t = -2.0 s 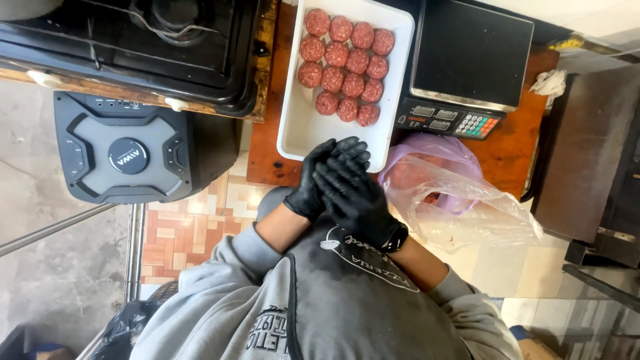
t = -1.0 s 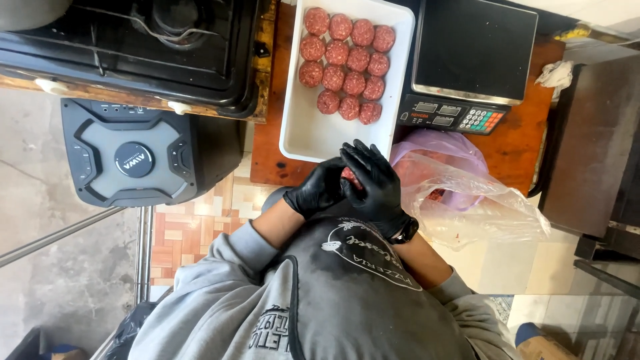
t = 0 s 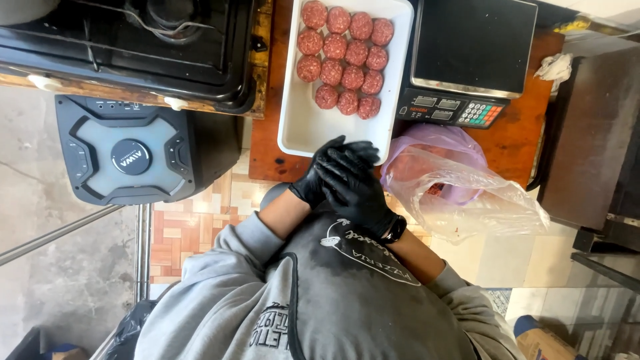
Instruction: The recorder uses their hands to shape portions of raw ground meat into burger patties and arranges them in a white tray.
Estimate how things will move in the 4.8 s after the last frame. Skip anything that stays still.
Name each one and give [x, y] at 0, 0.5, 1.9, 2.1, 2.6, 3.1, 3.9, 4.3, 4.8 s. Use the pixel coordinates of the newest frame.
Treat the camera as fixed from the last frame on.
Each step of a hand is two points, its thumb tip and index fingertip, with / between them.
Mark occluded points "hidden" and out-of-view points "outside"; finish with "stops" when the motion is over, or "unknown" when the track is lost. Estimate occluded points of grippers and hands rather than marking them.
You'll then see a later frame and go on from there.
ball of raw ground meat: [344, 178] [343, 179] [349, 174] [349, 175] [349, 179] [349, 182] [354, 173] [350, 170] [330, 164]
left hand: [343, 140]/[368, 148] [346, 153]/[366, 153] [343, 155]/[360, 156] [341, 148]/[357, 139] [346, 148]/[364, 153] [342, 158]/[356, 162] [349, 160]/[360, 161] [345, 158]/[362, 153] [312, 140]/[335, 138]
right hand: [332, 183]/[325, 159] [341, 184]/[335, 161] [340, 168]/[334, 144] [341, 175]/[329, 156] [331, 181]/[322, 161] [336, 179]/[332, 154] [346, 167]/[340, 143] [341, 171]/[342, 137] [319, 169]/[317, 141]

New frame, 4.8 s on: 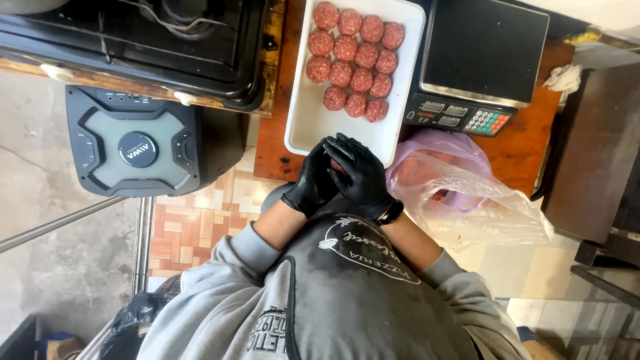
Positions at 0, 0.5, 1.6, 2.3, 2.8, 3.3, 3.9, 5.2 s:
ball of raw ground meat: [338, 167] [323, 171] [314, 95] [304, 94] [315, 92] stops
left hand: [321, 142]/[344, 141] [302, 135]/[339, 137] [268, 164]/[297, 158] [260, 171]/[284, 163] [275, 165]/[292, 158] [347, 133]/[339, 135] [359, 122]/[353, 121] [458, 172]/[465, 156]
right hand: [328, 172]/[328, 144] [317, 172]/[313, 149] [340, 95]/[313, 106] [310, 121]/[304, 90] [306, 144]/[312, 115] [403, 209]/[408, 186] [451, 211]/[461, 194] [512, 194]/[529, 187]

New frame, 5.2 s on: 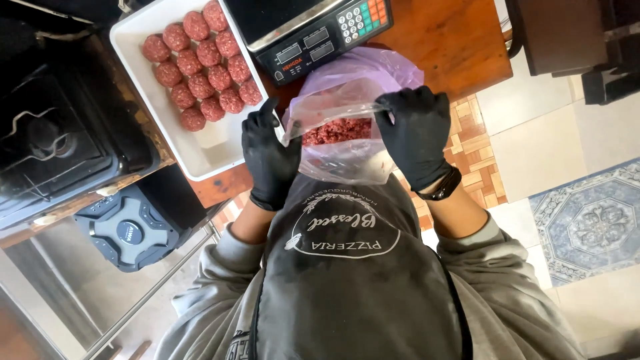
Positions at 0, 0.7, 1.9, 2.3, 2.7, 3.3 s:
clear plastic bag of ground meat: [340, 135] [362, 113] [370, 120] [371, 126] [359, 116] [350, 116]
left hand: [299, 125]/[288, 110] [362, 99]/[368, 85] [380, 98]/[382, 83] [366, 104]/[371, 90] [339, 110]/[349, 100] [338, 125]/[338, 105]
right hand: [378, 108]/[387, 92] [380, 70]/[389, 69] [386, 65]/[393, 60] [400, 43]/[404, 40] [398, 34]/[403, 32] [370, 71]/[383, 50]

